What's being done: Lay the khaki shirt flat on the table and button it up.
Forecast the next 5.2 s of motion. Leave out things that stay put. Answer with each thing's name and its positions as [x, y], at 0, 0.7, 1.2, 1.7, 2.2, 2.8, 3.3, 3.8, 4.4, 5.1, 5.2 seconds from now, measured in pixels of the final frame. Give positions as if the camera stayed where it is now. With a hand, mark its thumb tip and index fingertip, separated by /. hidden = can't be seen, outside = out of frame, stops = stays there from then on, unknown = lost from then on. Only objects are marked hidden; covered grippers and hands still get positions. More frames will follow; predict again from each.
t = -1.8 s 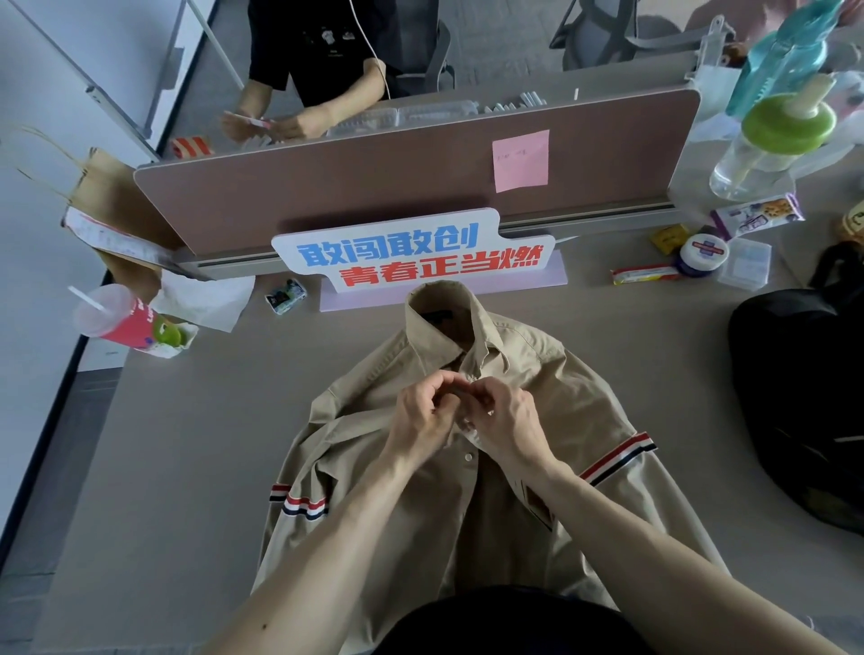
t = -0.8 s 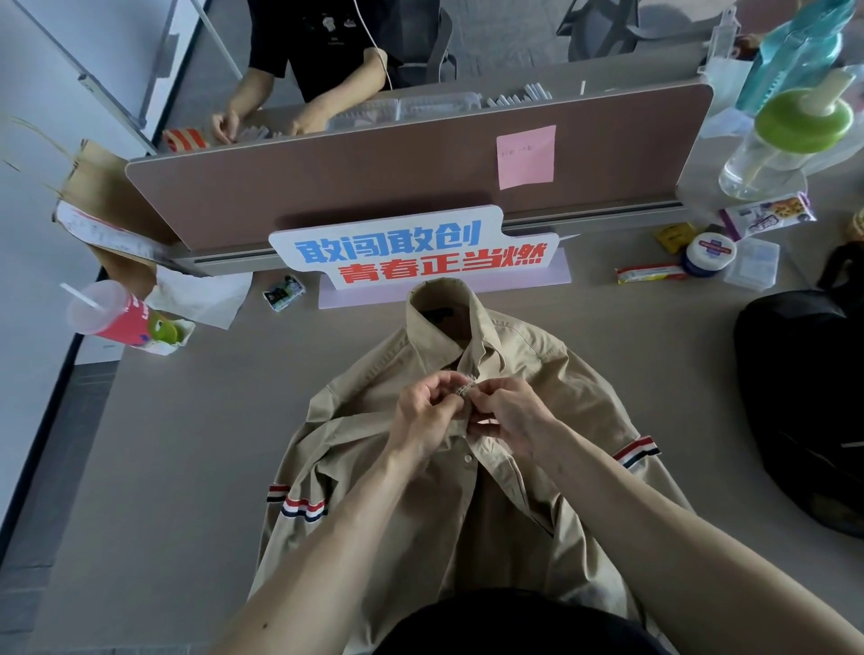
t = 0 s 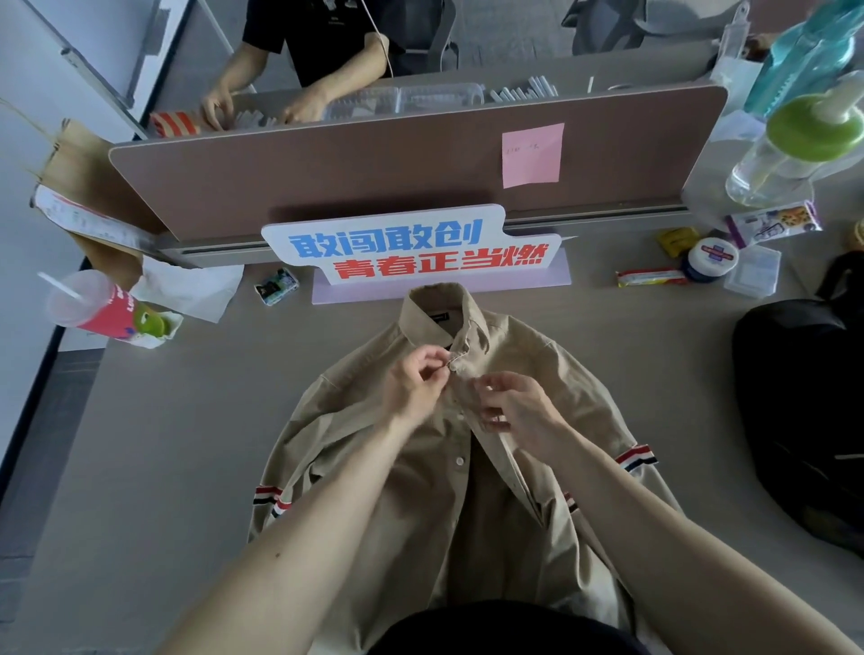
khaki shirt with striped sleeve bands: [456, 479] [459, 468] [462, 469] [462, 476] [464, 475] [466, 467] [457, 459] [458, 451] [459, 509] [475, 450] [475, 448]
left hand: [446, 370]/[450, 362] [457, 446]/[447, 407] [475, 509]/[452, 488] [484, 551]/[468, 570] [462, 538]/[440, 465] [436, 417]/[417, 363] [436, 345]/[439, 344] [424, 330]/[424, 332] [409, 380]/[386, 393] [402, 306]/[398, 300] [405, 299]/[399, 288]
right hand: [480, 401]/[473, 393] [505, 444]/[507, 453] [503, 513]/[523, 492] [525, 531]/[516, 528] [522, 558]/[531, 505] [531, 442]/[535, 406] [451, 369]/[461, 356] [464, 372]/[478, 369] [504, 434]/[533, 437] [540, 301]/[544, 317] [541, 290]/[542, 303]

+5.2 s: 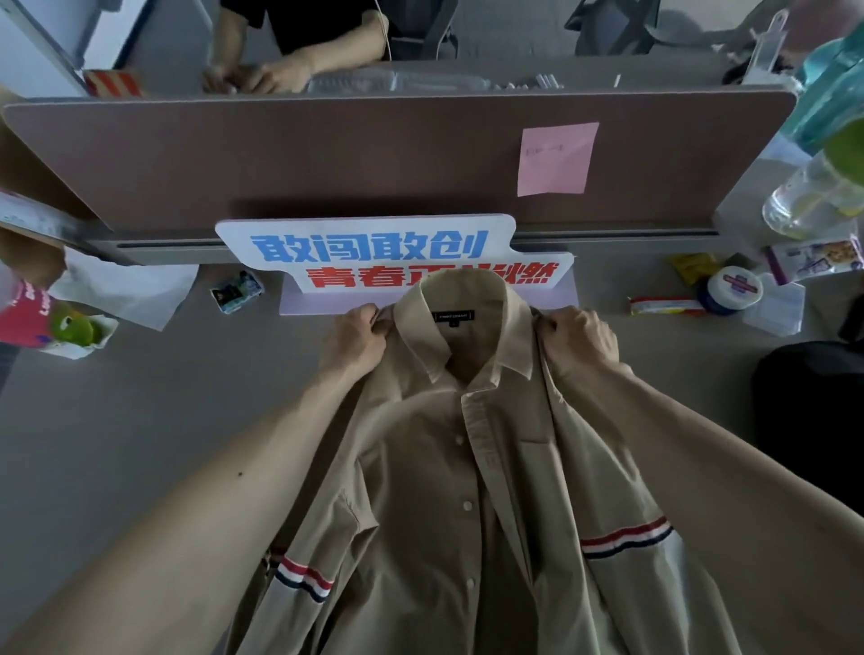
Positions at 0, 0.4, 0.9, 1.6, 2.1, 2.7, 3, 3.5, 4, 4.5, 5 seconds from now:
khaki shirt with striped sleeve bands: [466, 502] [464, 496] [466, 483] [474, 479] [482, 486] [494, 500] stops
left hand: [390, 318]/[384, 303] [409, 350]/[407, 341] [429, 353]/[427, 343] [459, 415]/[457, 413] [476, 420]/[468, 438] [479, 436]/[475, 446] [481, 440]/[471, 452] [485, 438]/[478, 455] [484, 435]/[480, 448] [483, 436]/[480, 447] [498, 427]/[492, 451]
right hand: [550, 317]/[549, 331] [530, 343]/[539, 348] [499, 393]/[505, 400] [483, 427]/[501, 424] [488, 426]/[488, 435] [497, 436]/[495, 442] [500, 442]/[491, 440] [501, 440]/[495, 438] [505, 438]/[499, 433] [509, 433]/[499, 444] [502, 440]/[499, 446]

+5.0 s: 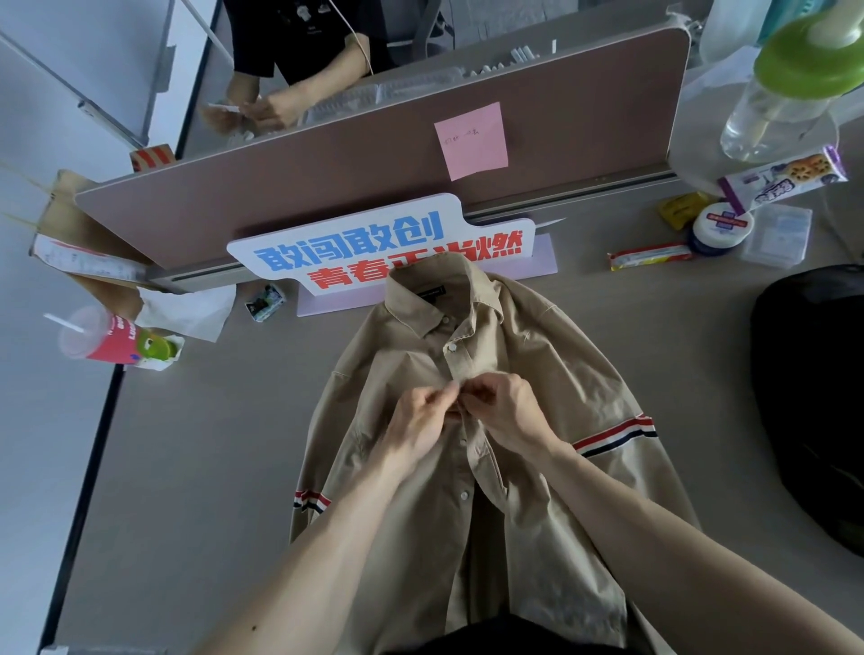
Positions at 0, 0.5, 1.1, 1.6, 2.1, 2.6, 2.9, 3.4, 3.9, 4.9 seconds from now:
khaki shirt with striped sleeve bands: [466, 450] [467, 453] [465, 454] [466, 453] [465, 456] [466, 452] [465, 455] [465, 459] [457, 480] [460, 476]
left hand: [459, 386]/[463, 409] [454, 402]/[443, 424] [455, 401]/[450, 423] [461, 407]/[462, 426] [460, 415]/[469, 428] [459, 413]/[453, 432] [457, 398]/[460, 410] [454, 535]/[454, 502] [462, 535]/[473, 511] [473, 503]/[459, 399]
right hand: [464, 398]/[461, 402] [465, 399]/[465, 403] [469, 401]/[473, 409] [472, 402]/[477, 413] [473, 410]/[474, 417] [470, 403]/[465, 410] [470, 402]/[468, 407] [514, 553]/[519, 514] [515, 519]/[538, 565] [517, 487]/[534, 515]

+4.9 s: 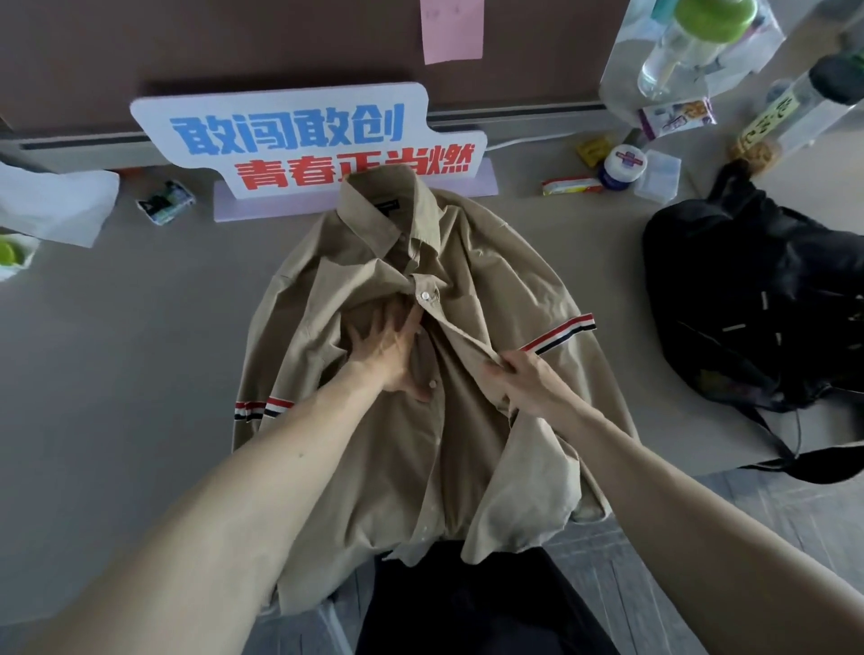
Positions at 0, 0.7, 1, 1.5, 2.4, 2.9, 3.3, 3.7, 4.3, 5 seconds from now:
khaki shirt with striped sleeve bands: [425, 367] [421, 377] [420, 378] [421, 388] [428, 385] stops
left hand: [434, 396]/[417, 302] [430, 385]/[432, 382] [433, 383]/[428, 381] [437, 400]/[437, 399] [447, 405]/[445, 406] [449, 406]/[446, 402] [441, 407]/[441, 404] [440, 406]/[442, 403] [445, 397]/[443, 407] [439, 410]/[434, 400]
right hand: [486, 365]/[503, 384] [510, 388]/[531, 413] [507, 397]/[509, 409] [479, 412]/[472, 413] [458, 412]/[455, 417] [451, 402]/[453, 415] [445, 410]/[444, 419] [448, 408]/[443, 412] [450, 407]/[438, 412] [459, 424]/[433, 422]

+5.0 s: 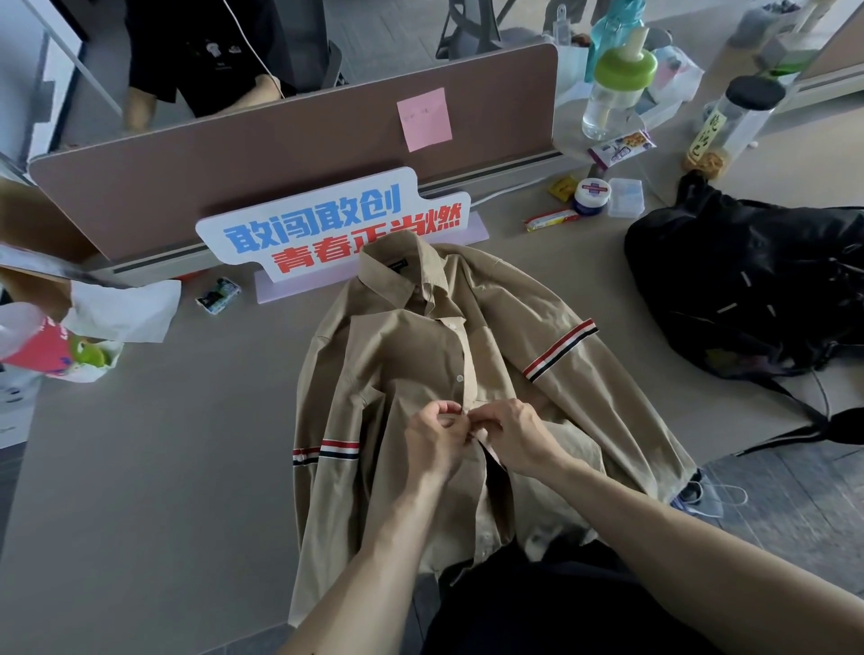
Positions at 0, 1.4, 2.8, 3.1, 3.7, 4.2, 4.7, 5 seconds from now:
khaki shirt with striped sleeve bands: [459, 400] [458, 398] [481, 406] [493, 413] [510, 421] [503, 408] stops
left hand: [470, 418]/[464, 413] [467, 417]/[458, 415] [470, 443]/[451, 433] [487, 491]/[483, 480] [556, 528]/[540, 503] [584, 427]/[570, 428] [555, 477]/[551, 456] [566, 500]/[566, 465]
right hand: [489, 427]/[466, 430] [488, 413]/[484, 412] [584, 399]/[585, 423] [604, 383]/[605, 409] [616, 423]/[631, 378] [669, 416]/[635, 407] [633, 440]/[621, 448] [565, 462]/[558, 462]

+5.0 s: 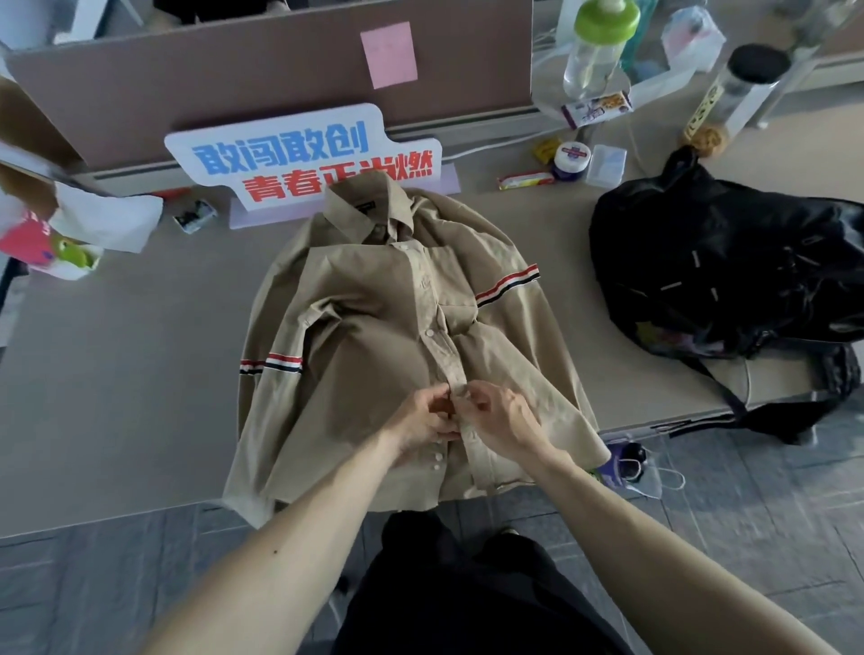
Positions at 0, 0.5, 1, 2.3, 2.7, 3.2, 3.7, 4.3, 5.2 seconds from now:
left hand: [458, 433]/[468, 404] [432, 397]/[441, 383] [431, 382]/[434, 376] [431, 379]/[434, 376] [441, 382]/[435, 377] [431, 380]/[432, 377] [432, 383]/[427, 371] [431, 374]/[422, 366] [422, 389]/[408, 382]
right hand: [458, 397]/[458, 399] [461, 387]/[456, 408] [463, 380]/[458, 392] [450, 384]/[440, 381] [451, 378]/[445, 382] [446, 382]/[434, 385] [444, 376]/[440, 389] [437, 379]/[436, 386] [456, 382]/[444, 382]

